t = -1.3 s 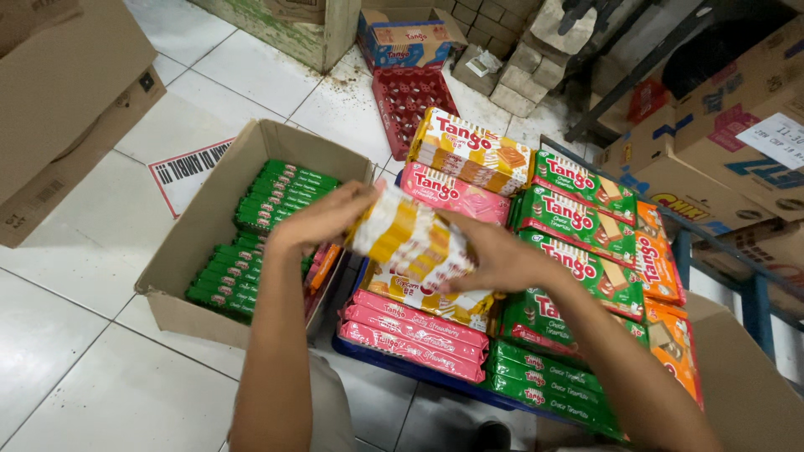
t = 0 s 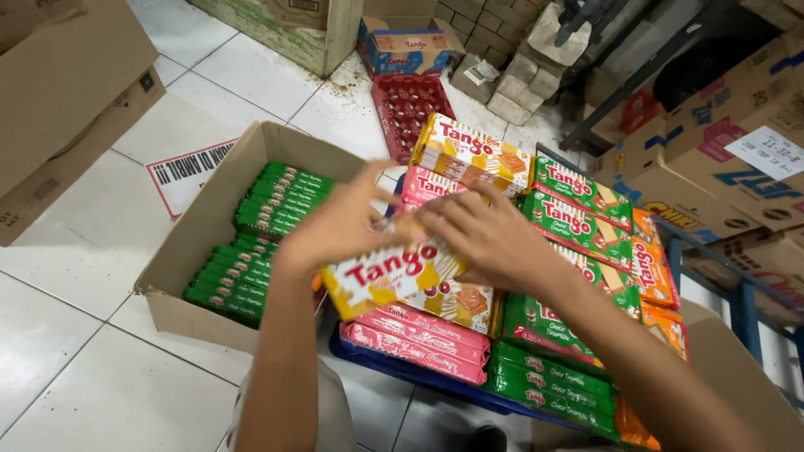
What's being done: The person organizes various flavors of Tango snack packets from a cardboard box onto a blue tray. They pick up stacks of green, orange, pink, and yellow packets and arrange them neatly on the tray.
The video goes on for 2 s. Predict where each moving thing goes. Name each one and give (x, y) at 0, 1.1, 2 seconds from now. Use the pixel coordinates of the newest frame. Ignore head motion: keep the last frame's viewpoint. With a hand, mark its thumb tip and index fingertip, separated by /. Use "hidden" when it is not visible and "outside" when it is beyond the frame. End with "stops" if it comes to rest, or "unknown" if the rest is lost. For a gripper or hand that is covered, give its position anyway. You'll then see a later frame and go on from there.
stack of yellow Tango wafer packets: (392, 267) (460, 196) (462, 191)
left hand: (415, 245)/(396, 170) (432, 227)/(414, 161) (435, 215)/(418, 157)
right hand: (457, 282)/(416, 224) (584, 267)/(599, 224) (733, 370)/(691, 350)

